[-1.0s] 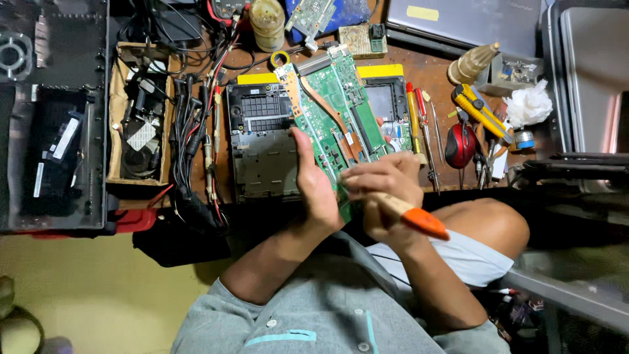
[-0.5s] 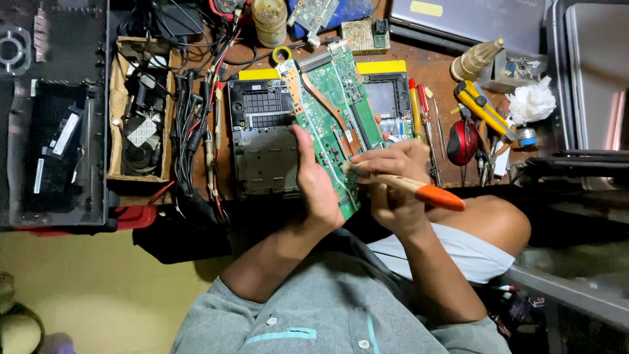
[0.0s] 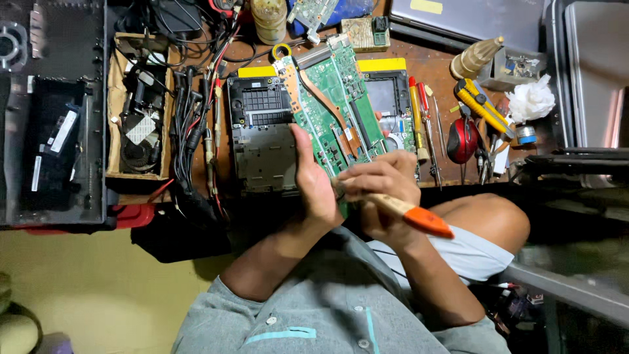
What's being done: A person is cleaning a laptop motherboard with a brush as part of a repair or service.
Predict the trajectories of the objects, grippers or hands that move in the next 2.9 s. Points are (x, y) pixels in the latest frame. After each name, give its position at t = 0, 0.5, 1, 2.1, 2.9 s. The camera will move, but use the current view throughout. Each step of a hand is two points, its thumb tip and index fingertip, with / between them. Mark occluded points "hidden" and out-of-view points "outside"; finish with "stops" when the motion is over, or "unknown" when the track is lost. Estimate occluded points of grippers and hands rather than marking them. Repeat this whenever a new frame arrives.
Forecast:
brush with orange-tipped wooden handle: (398, 207) (389, 225) (406, 179) (395, 203) (390, 193)
left hand: (289, 140)/(290, 121) (294, 142)/(293, 123) (298, 150)/(298, 129) (289, 151)/(280, 128) (313, 172)/(300, 156)
right hand: (364, 191)/(344, 181) (359, 205)/(340, 191) (363, 189)/(346, 179) (365, 191)/(346, 187) (353, 187)/(351, 184)

